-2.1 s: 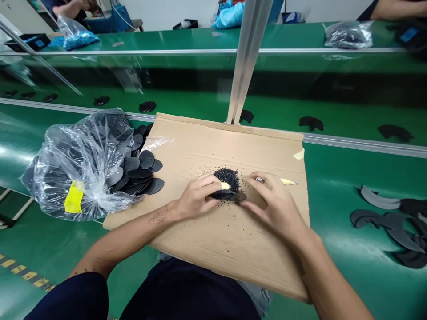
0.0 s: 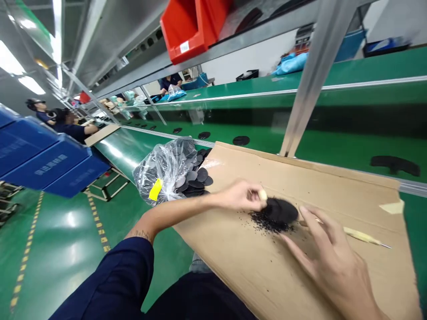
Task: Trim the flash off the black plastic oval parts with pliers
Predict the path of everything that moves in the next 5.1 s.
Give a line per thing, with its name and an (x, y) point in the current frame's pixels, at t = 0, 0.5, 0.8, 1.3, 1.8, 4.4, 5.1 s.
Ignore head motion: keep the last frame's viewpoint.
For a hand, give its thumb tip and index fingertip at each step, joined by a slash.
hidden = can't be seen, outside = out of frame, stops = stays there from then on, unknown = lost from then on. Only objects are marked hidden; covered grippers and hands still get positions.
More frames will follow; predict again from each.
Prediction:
stack of black oval parts: (279, 212) (295, 233) (289, 231) (293, 230) (288, 230) (284, 233) (286, 234)
left hand: (264, 201)/(262, 203) (202, 175)/(203, 169) (188, 166)/(183, 160) (182, 151)/(177, 147) (189, 152)/(182, 153) (190, 159)/(183, 162) (208, 156)/(203, 158)
right hand: (291, 231)/(297, 203) (300, 237)/(284, 215) (294, 236)/(281, 217) (299, 235)/(287, 218) (295, 235)/(282, 219) (294, 239)/(280, 222) (294, 237)/(280, 223)

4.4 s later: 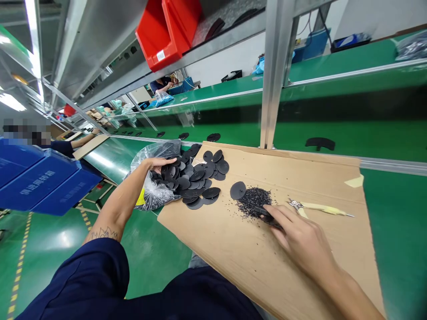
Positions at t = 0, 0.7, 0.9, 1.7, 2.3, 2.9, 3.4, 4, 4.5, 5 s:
stack of black oval parts: (266, 215) (267, 215) (266, 215) (269, 215) (285, 212) (284, 213) (289, 212) (269, 218) stops
left hand: (179, 160)/(173, 163) (197, 156)/(193, 158) (207, 157)/(204, 153) (220, 189)/(223, 179) (231, 182)/(232, 183) (249, 187)/(255, 187) (254, 194)/(253, 192) (252, 206)/(260, 209) (259, 210)/(261, 203) (263, 212)/(265, 216)
right hand: (274, 219)/(262, 206) (274, 217)/(262, 207) (274, 218)/(262, 208) (273, 217)/(263, 207) (273, 208)/(272, 200) (273, 209)/(272, 202) (282, 201)/(282, 208) (267, 210)/(271, 220) (267, 209)/(273, 222) (265, 212)/(274, 227)

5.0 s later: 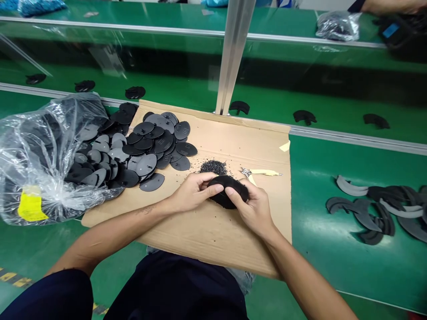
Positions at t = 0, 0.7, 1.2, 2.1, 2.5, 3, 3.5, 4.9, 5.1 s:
yellow-handled cutting pliers: (257, 174) (257, 174) (257, 174) (257, 174) (257, 174) (257, 174) (257, 174) (241, 189) (241, 188)
stack of black oval parts: (227, 191) (218, 191) (219, 194) (219, 195) (214, 193) (212, 207) (212, 183) stops
left hand: (224, 186)/(225, 186) (224, 197)/(223, 185) (222, 196)/(225, 186) (224, 202)/(228, 190) (213, 191)/(226, 192) (222, 202)/(222, 202) (220, 187)/(223, 178) (215, 180)/(222, 180) (216, 182)/(223, 179)
right hand: (226, 185)/(233, 196) (226, 193)/(221, 190) (225, 195)/(217, 190) (225, 196)/(218, 192) (224, 197)/(216, 194) (224, 202)/(220, 202) (232, 188)/(233, 177) stops

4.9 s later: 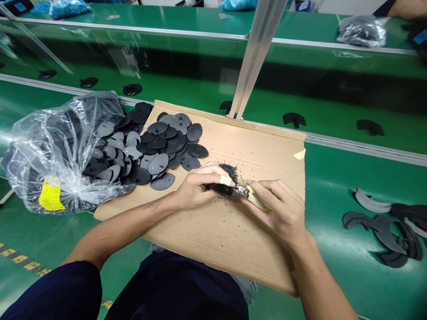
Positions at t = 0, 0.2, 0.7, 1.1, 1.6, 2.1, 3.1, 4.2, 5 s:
yellow-handled cutting pliers: (254, 196) (253, 196) (252, 195) (252, 192) (253, 191) (244, 207) (252, 195) (273, 181) (273, 181)
stack of black oval parts: (222, 188) (222, 188) (222, 187) (221, 185) (223, 181) (227, 188) (231, 195) (236, 190) hidden
left hand: (227, 185)/(235, 186) (228, 187)/(236, 185) (228, 188)/(237, 184) (217, 178)/(233, 180) (221, 177)/(229, 174) (227, 185)/(231, 180) (223, 186)/(233, 184) (229, 182)/(230, 178) (202, 109)/(205, 112)
right hand: (244, 195)/(246, 183) (245, 194)/(246, 183) (245, 195)/(243, 185) (244, 194)/(240, 182) (245, 191)/(243, 179) (235, 205)/(233, 192) (247, 194)/(244, 184) (249, 186)/(252, 171) (258, 186)/(250, 184)

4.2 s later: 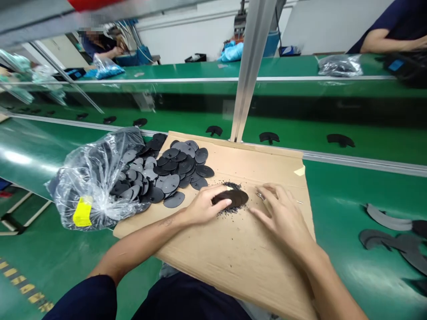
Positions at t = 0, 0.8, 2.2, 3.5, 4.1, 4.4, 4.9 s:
stack of black oval parts: (231, 198) hidden (188, 131) stops
stack of black oval parts: hidden hidden (249, 201) (234, 202) (237, 209) (237, 210) (239, 213)
left hand: (232, 199)/(233, 196) (206, 138)/(209, 140) (216, 180)/(216, 178) (228, 194)/(224, 180) (233, 204)/(237, 191) (236, 207)/(241, 192) (237, 211)/(242, 195)
right hand: (252, 204)/(253, 189) (258, 202)/(251, 201) (253, 205)/(244, 197) (241, 208)/(239, 207) (239, 212)/(238, 208) (240, 211)/(239, 210) (241, 209)/(240, 212)

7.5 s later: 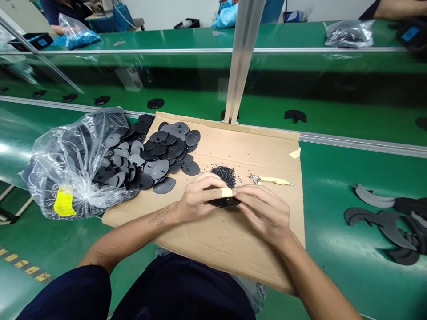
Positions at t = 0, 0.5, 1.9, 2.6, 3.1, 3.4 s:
yellow-handled cutting pliers: (268, 180) (268, 180) (249, 197) (249, 197) (247, 192) (248, 196)
stack of black oval parts: (224, 200) (221, 194) (220, 193) (218, 192) (219, 188) (219, 189)
left hand: (228, 196)/(235, 193) (230, 196)/(232, 188) (230, 201)/(228, 192) (231, 202)/(229, 191) (226, 188)/(227, 183) (227, 193)/(226, 185)
right hand: (238, 199)/(230, 195) (240, 196)/(241, 178) (241, 199)/(238, 185) (241, 196)/(239, 186) (239, 193)/(240, 181) (238, 195)/(237, 187)

